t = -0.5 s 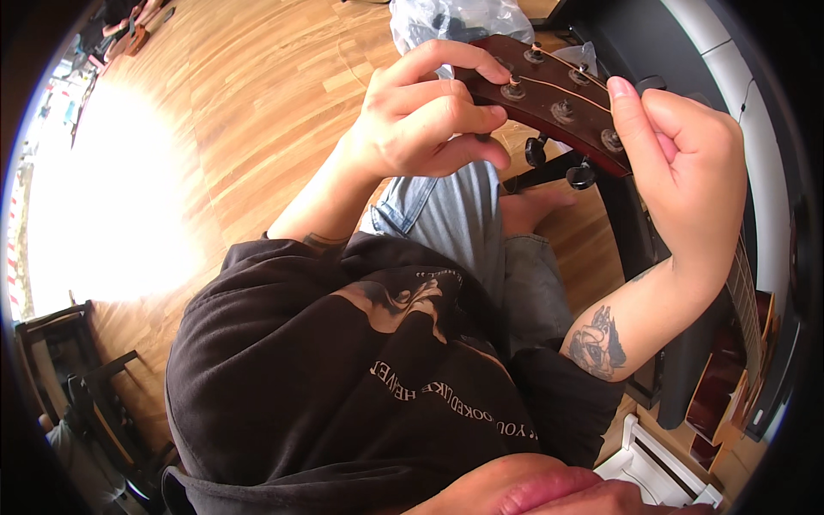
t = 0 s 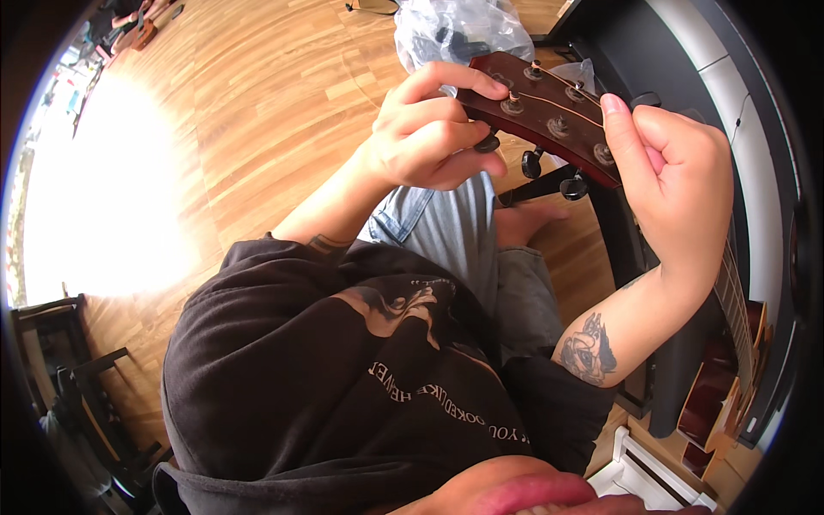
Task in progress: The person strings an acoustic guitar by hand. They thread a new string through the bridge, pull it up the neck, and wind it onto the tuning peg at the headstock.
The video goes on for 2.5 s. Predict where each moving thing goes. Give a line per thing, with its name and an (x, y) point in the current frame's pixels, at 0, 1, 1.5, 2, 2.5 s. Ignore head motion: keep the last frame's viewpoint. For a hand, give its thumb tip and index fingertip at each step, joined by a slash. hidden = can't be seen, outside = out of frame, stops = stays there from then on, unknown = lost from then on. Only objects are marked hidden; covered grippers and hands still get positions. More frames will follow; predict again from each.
left hand: (514, 170)/(468, 135) (507, 158)/(478, 140) (520, 154)/(466, 140) (506, 140)/(467, 136) (500, 179)/(479, 181)

